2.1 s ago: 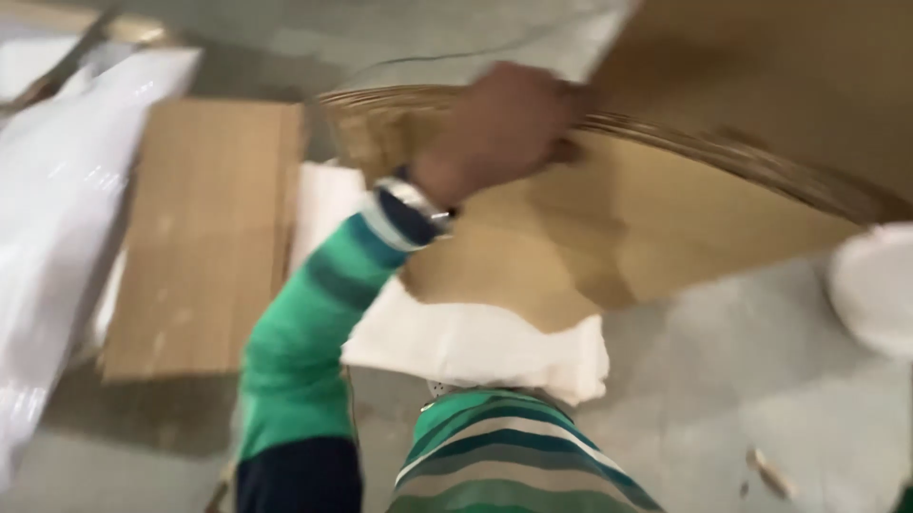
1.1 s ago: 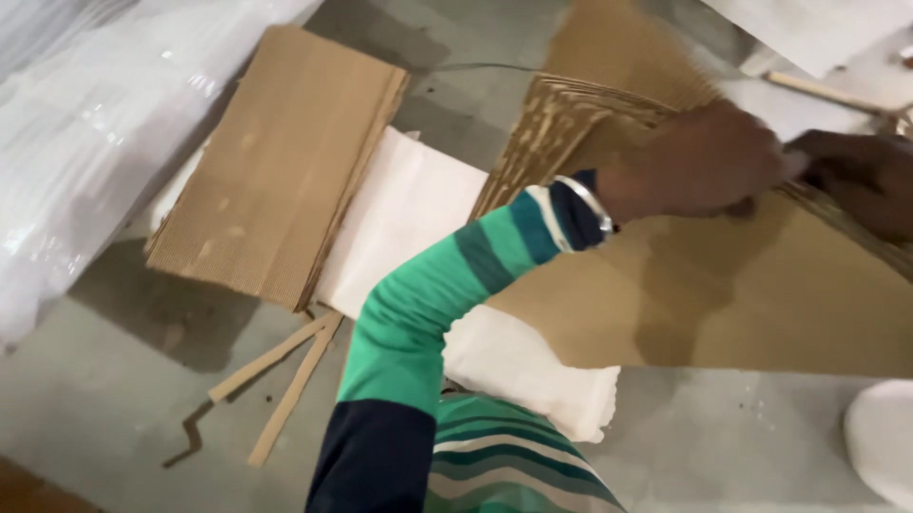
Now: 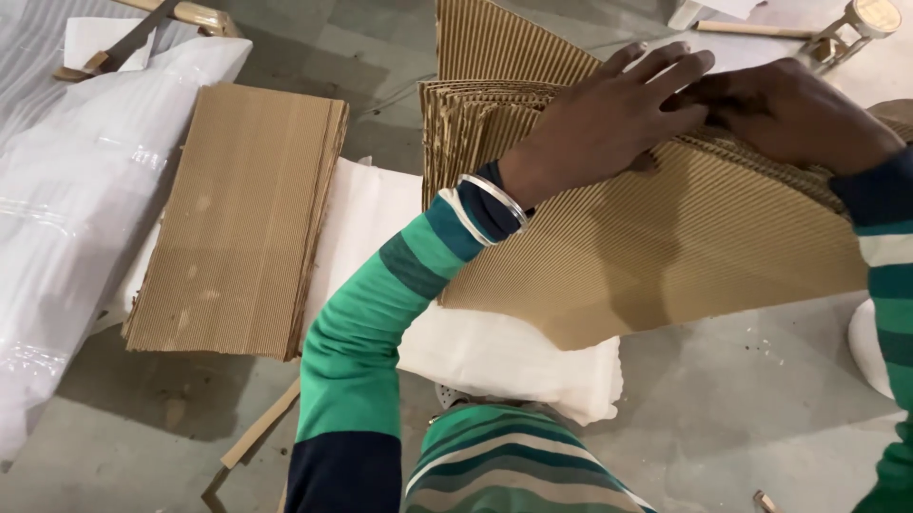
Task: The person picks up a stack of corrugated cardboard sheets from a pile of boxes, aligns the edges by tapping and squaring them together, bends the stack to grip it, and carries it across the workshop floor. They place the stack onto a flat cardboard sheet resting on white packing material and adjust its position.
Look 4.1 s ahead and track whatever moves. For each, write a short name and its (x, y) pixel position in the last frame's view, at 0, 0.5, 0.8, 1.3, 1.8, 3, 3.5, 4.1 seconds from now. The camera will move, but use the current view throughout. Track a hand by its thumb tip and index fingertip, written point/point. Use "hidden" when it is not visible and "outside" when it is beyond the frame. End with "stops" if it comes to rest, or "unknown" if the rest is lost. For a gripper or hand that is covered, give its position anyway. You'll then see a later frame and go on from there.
stack of corrugated cardboard sheets: (642, 228) (636, 225) (633, 224) (634, 227) (632, 225) (620, 202) (551, 182) (541, 181)
left hand: (653, 169)/(699, 114) (649, 174)/(699, 117) (646, 173)/(707, 109) (649, 173)/(699, 112) (647, 172)/(697, 112) (601, 160)/(612, 103) (690, 212)/(739, 144) (704, 198)/(740, 140)
right hand: (721, 117)/(697, 99) (712, 110)/(694, 95) (711, 113)/(700, 103) (716, 122)/(698, 114) (719, 128)/(696, 113) (821, 234)/(797, 173) (745, 212)/(755, 136) (745, 244)/(729, 179)

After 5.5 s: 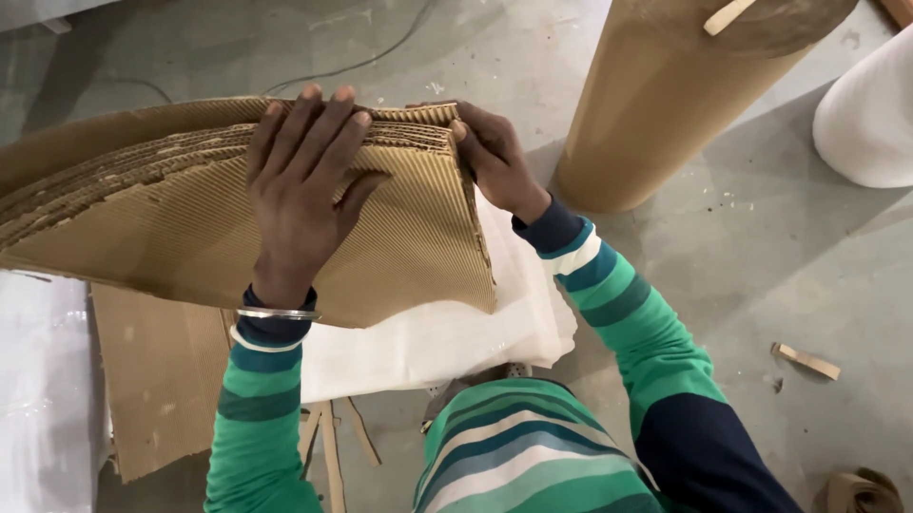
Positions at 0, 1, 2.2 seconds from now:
stack of corrugated cardboard sheets: (257, 221) (304, 204) (268, 215)
right hand: (454, 125)/(425, 111) (456, 123)/(437, 109) (417, 186)/(421, 129)

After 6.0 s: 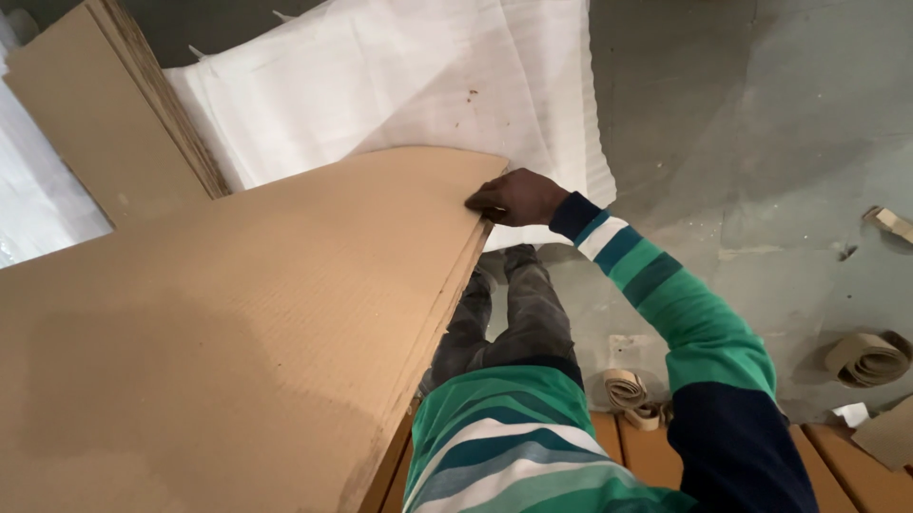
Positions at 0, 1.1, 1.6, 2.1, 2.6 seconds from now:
stack of corrugated cardboard sheets: (228, 349) (214, 338) (210, 312) (208, 274) (207, 202)
right hand: (489, 215)/(468, 203) (485, 213)/(471, 200) (474, 221)/(458, 182) (476, 193)/(454, 166) (469, 197)/(456, 174)

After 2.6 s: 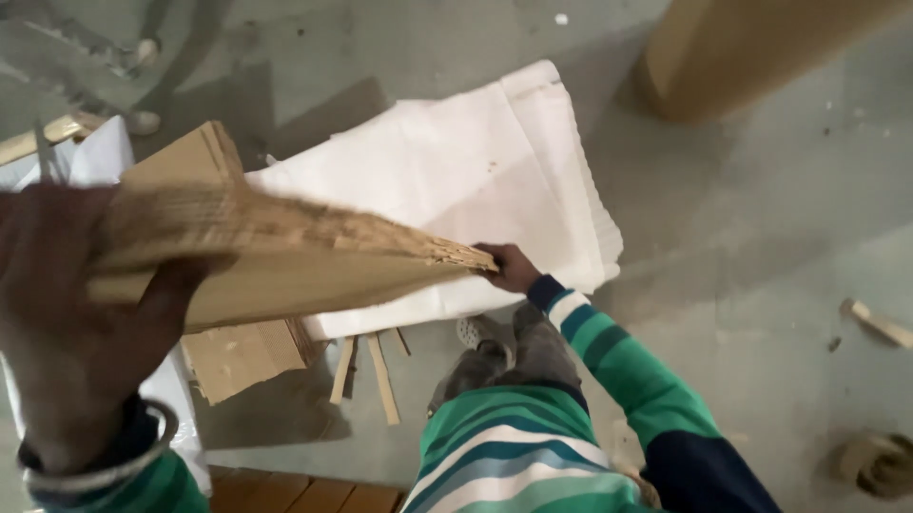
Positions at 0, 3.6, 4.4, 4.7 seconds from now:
stack of corrugated cardboard sheets: (271, 264) (320, 499) outside (365, 501)
right hand: (478, 271)/(467, 251) (495, 410)/(476, 397) (532, 399)/(512, 392) (537, 396)/(517, 388)

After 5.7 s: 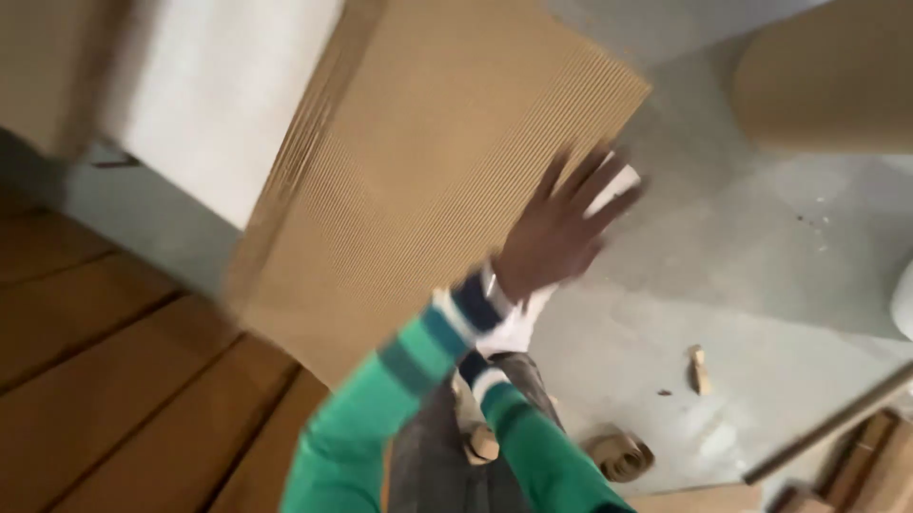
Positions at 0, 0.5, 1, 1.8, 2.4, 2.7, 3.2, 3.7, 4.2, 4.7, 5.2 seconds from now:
stack of corrugated cardboard sheets: (428, 185) (409, 216) (398, 212) (435, 179) (417, 182) (406, 182) (378, 190) (342, 168) (350, 167) (432, 205) (445, 199)
left hand: (595, 239)/(629, 185) (314, 398)/(281, 407) (314, 380)/(273, 402) (325, 354)/(276, 376) (321, 353)/(284, 360) (318, 353)/(286, 361) (310, 345)/(280, 355) (316, 344)/(268, 356) (365, 348)/(332, 320) (383, 363)/(356, 333) (287, 287)/(277, 275)
right hand: (436, 323)/(438, 312) (446, 319)/(448, 311) (453, 303)/(446, 298) (469, 300)/(485, 296) (461, 312)/(471, 305) (446, 305)/(452, 299) (425, 297)/(460, 292) (410, 285)/(449, 269) (413, 277)/(454, 252) (367, 275)/(381, 229) (397, 287)/(423, 233)

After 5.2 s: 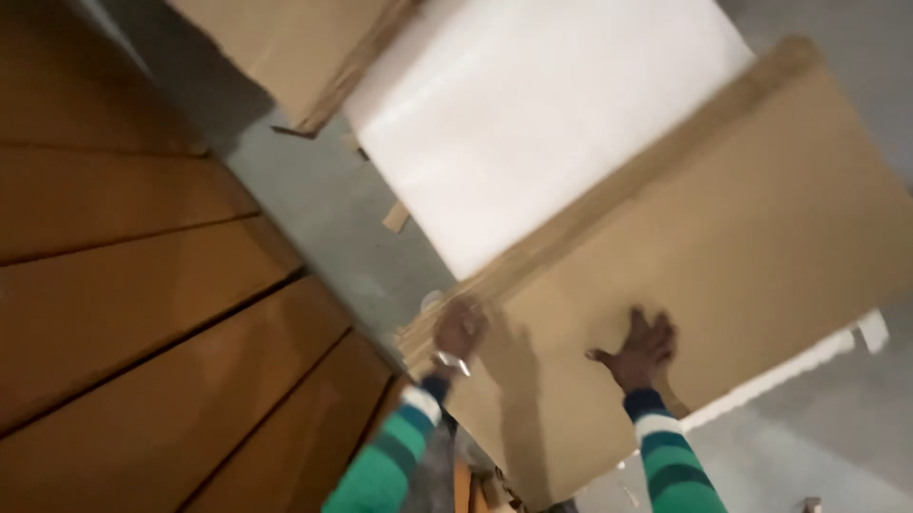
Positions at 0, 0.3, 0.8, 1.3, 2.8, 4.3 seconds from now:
stack of corrugated cardboard sheets: (678, 278) (677, 277) (686, 279) (677, 279) (765, 363) (765, 363)
stained corrugated cardboard sheet: (285, 43) (285, 43) (315, 41) (357, 46) (695, 320) (668, 332)
left hand: (487, 316)/(478, 298) (341, 135)/(322, 146) (314, 122)/(312, 135) (292, 144)/(304, 139) (442, 419)/(449, 410) (442, 424)/(454, 419)
right hand: (585, 350)/(635, 303) (605, 361)/(660, 318) (614, 371)/(670, 329) (605, 369)/(657, 323) (660, 442)/(664, 438) (673, 445)/(682, 446)

